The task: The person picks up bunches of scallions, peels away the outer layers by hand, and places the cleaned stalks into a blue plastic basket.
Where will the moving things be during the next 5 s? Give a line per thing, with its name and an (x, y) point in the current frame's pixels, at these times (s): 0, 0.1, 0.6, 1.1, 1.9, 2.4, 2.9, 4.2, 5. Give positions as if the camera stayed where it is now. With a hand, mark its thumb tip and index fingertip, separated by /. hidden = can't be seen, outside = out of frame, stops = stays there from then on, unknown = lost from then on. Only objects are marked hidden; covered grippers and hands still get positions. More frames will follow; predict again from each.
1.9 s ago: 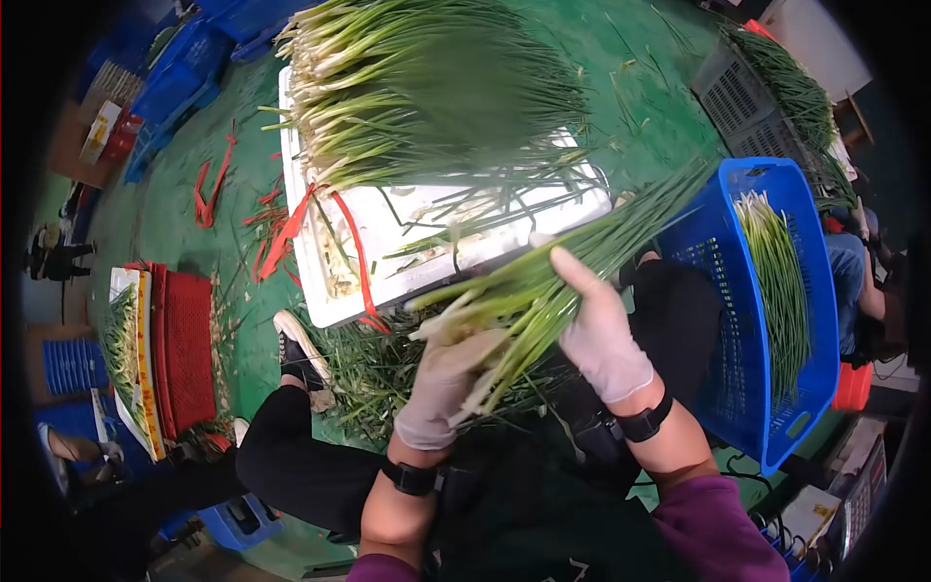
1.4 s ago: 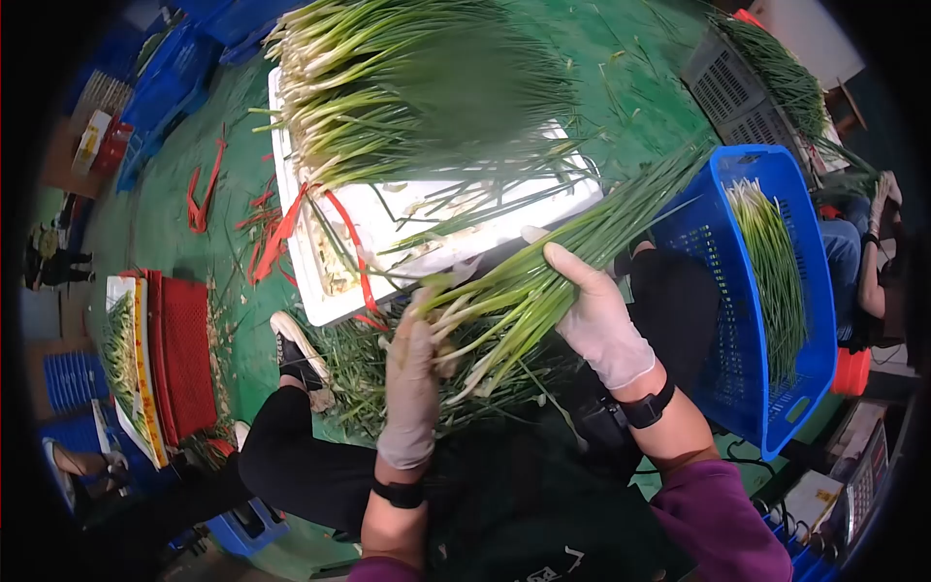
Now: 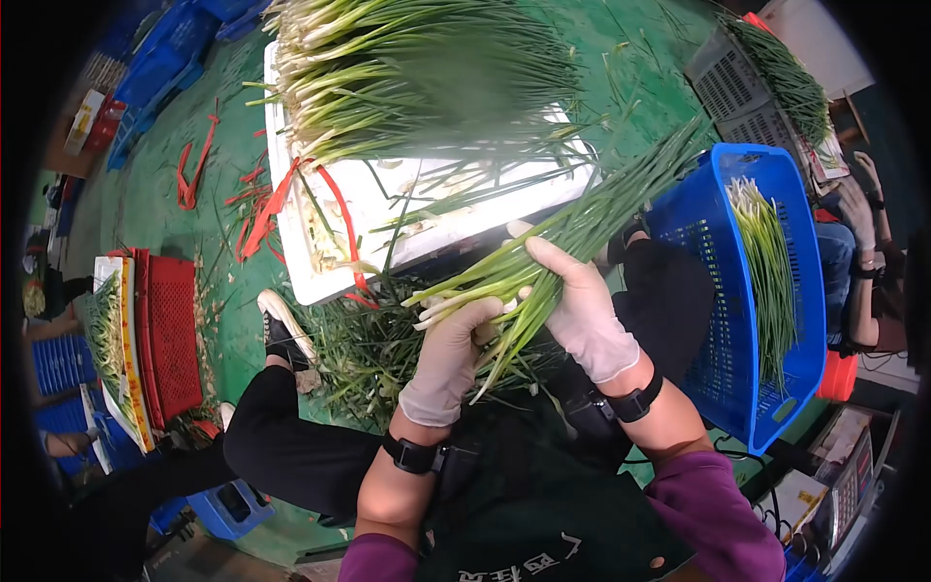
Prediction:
bunch of scallions: (545, 255) (542, 255) (540, 256) (562, 248) (570, 236) (568, 238) (612, 234) (472, 252) (470, 287)
left hand: (494, 300)/(488, 301) (490, 295)/(487, 290) (504, 293)/(496, 264) (463, 310)/(466, 295) (402, 306)/(367, 241) (420, 312)/(414, 290) (380, 360)/(363, 338) (492, 344)/(498, 321) (481, 353)/(495, 337)
right hand: (536, 243)/(516, 229) (532, 243)/(515, 229) (528, 244)/(515, 231) (557, 224)/(552, 207) (585, 214)/(572, 193) (581, 215)/(573, 192) (615, 207)/(604, 184) (490, 267)/(494, 242) (483, 296)/(473, 313)

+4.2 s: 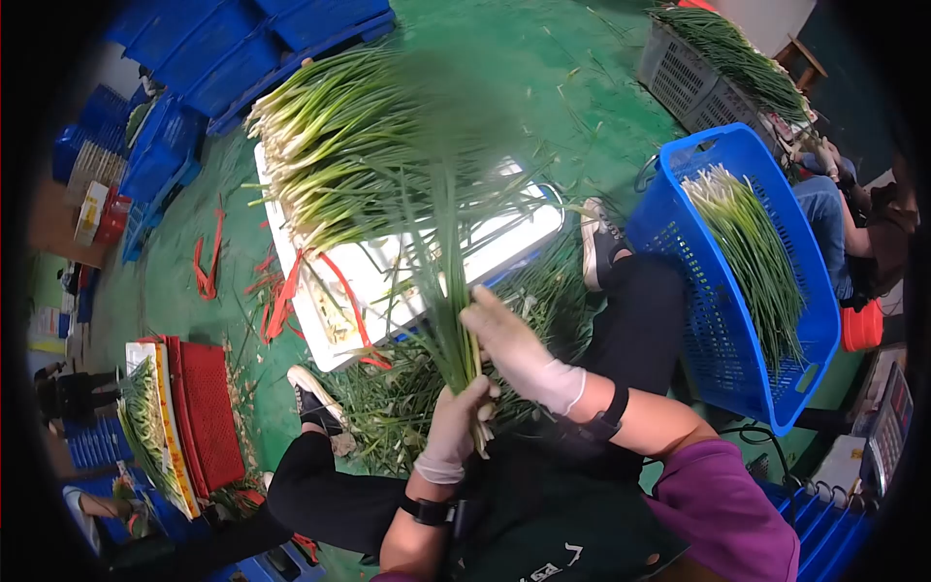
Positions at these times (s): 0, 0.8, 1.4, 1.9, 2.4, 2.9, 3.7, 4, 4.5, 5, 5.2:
bunch of scallions: (451, 306) (454, 335) (443, 345) (432, 347) (437, 354) (484, 341) (770, 250) hidden hidden hidden hidden
bunch of scallions: hidden hidden hidden hidden hidden hidden hidden hidden hidden (403, 178) (402, 210)
left hand: (483, 380)/(488, 360) (472, 388)/(484, 374) (460, 401)/(474, 387) (447, 400)/(468, 388) (446, 399)/(463, 391) (494, 418)/(508, 399) (461, 394)/(470, 375) (426, 351)/(419, 330) (295, 151)/(277, 116) (349, 253)/(326, 221) (334, 281)/(313, 247)
right hand: (463, 315)/(470, 293) (466, 340)/(462, 356) (526, 267)/(506, 240) (523, 273)/(513, 264) (540, 185)/(549, 186) (452, 338)/(432, 341) (800, 236)/(777, 223) (644, 172)/(597, 164) (457, 302)/(436, 312) (454, 315)/(438, 319) (427, 344)/(415, 365)

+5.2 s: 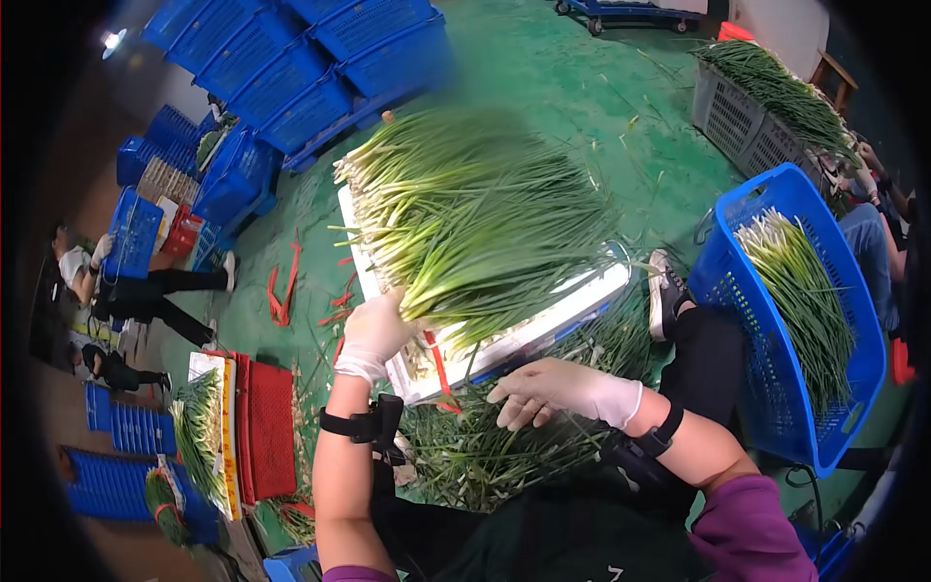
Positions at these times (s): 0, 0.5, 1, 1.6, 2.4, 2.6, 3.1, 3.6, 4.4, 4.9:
bunch of scallions: (487, 265) (523, 328) (550, 344) (566, 344) (594, 332) (588, 333) (592, 332) (601, 332) (607, 310) (613, 317)
loose bunch of unpeeled scallions: hidden hidden (512, 364) (462, 317) stops
left hand: (424, 325)/(404, 293) (488, 413)/(464, 381) (513, 398)/(516, 391) (411, 370)/(372, 336) (530, 417)/(522, 396) (547, 423)/(539, 404) (519, 400)/(518, 399) (528, 398)/(521, 402) (526, 388)/(519, 389) (482, 368)/(487, 358)
right hand: (508, 386)/(494, 404) (515, 325)/(488, 329) (541, 343)/(518, 342) (555, 348)/(534, 344) (602, 282)/(577, 259) (601, 286)/(585, 261) (595, 293)/(583, 288) (594, 298)/(590, 302) (593, 288)/(586, 290) (628, 265)/(623, 271)

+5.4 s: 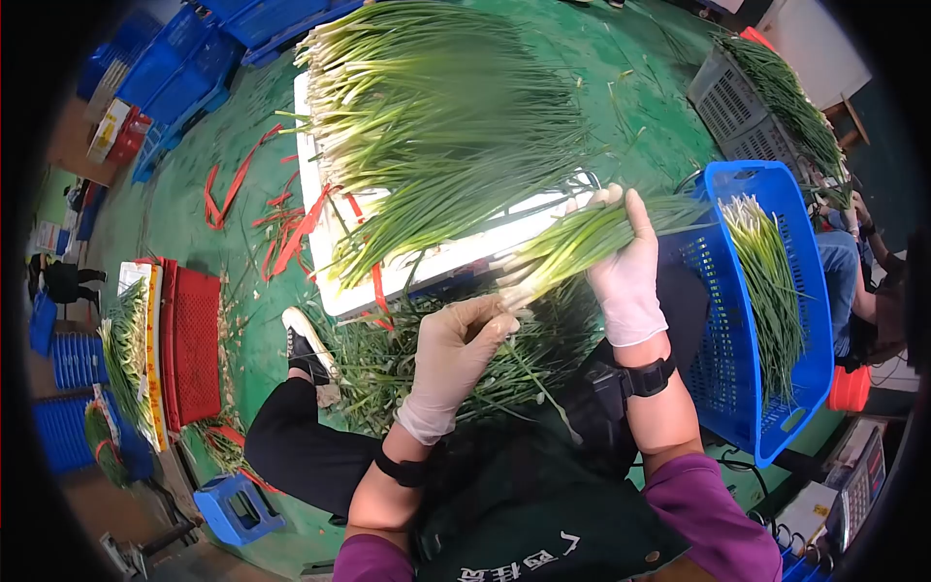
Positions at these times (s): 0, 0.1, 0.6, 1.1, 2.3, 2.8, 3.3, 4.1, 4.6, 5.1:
bunch of scallions: (596, 236) (593, 239) (593, 244) (592, 242) (595, 240) (604, 238) (618, 228) (536, 269) (565, 272) (577, 265)
left hand: (513, 326)/(507, 302) (502, 318)/(487, 293) (517, 321)/(527, 333) (518, 324)/(528, 335) (492, 302)/(506, 312) (522, 311)/(538, 325) (459, 300)/(469, 303) (509, 385)/(531, 367) (482, 333)/(492, 317) (303, 308)/(312, 306)
right hand: (630, 192)/(621, 189) (622, 198)/(613, 195) (620, 204)/(612, 203) (611, 203)/(605, 213) (608, 204)/(604, 205) (624, 202)/(618, 206) (654, 198)/(648, 201) (586, 216)/(521, 213) (599, 224)/(561, 196) (614, 216)/(600, 195)

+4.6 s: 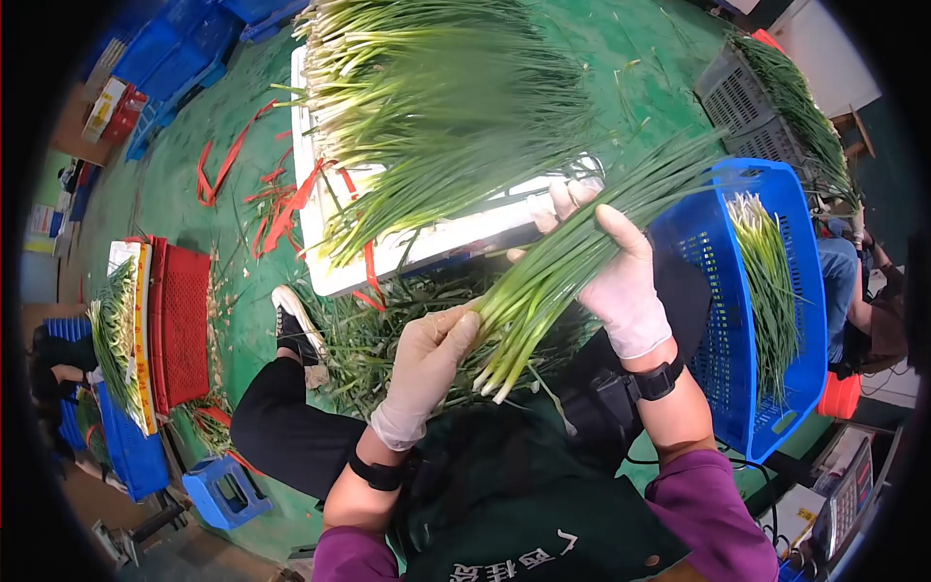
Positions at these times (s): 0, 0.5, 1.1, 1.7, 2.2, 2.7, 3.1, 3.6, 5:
bunch of scallions: (570, 259) (582, 252) (575, 273) (559, 254) (558, 259) (572, 243) (593, 237) (583, 243) (588, 232)
left hand: (479, 320)/(490, 302) (291, 288)/(300, 286) (447, 289)/(454, 279) (411, 306)/(415, 290) (413, 278)/(422, 266) (470, 287)/(479, 296) (368, 279)/(363, 262) (427, 264)/(430, 263) (439, 262)/(444, 249)
right hand: (610, 211)/(570, 179) (623, 204)/(610, 181) (588, 222)/(564, 216) (601, 203)/(574, 192) (597, 214)/(578, 205) (610, 204)/(587, 188) (631, 208)/(620, 190) (616, 206)/(588, 196) (625, 207)/(598, 184)

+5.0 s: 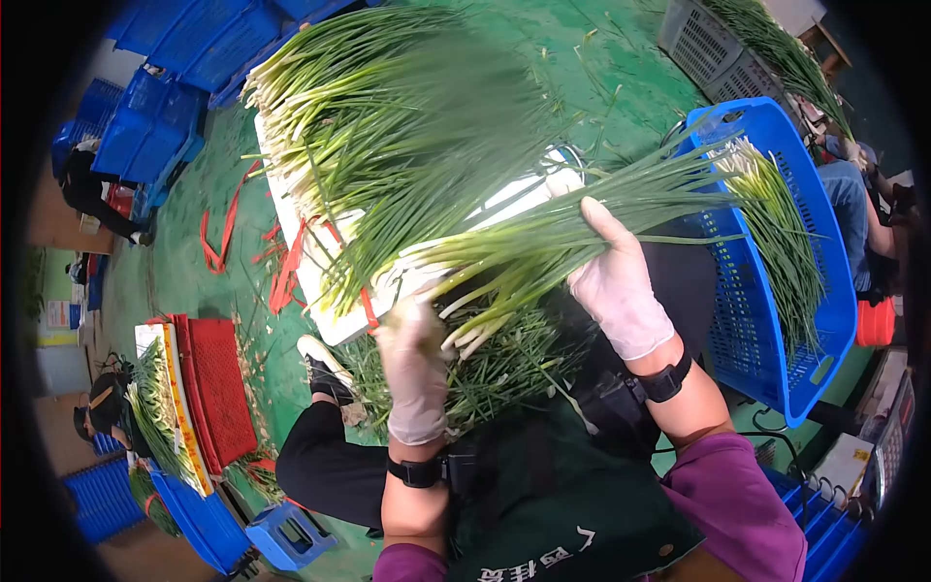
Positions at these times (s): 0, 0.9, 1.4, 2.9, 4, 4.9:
bunch of scallions: (556, 236) (574, 228) (565, 225) (597, 220) (608, 213) (420, 219)
left hand: (418, 300)/(423, 285) (309, 335)/(318, 344) (484, 291)/(487, 290) (329, 350)/(355, 356) (319, 352)/(324, 351) (474, 279)/(465, 231)
right hand: (587, 201)/(558, 182) (605, 191)/(581, 179) (589, 198)/(566, 184) (637, 192)/(600, 180) (650, 188)/(616, 174) (429, 206)/(446, 167)

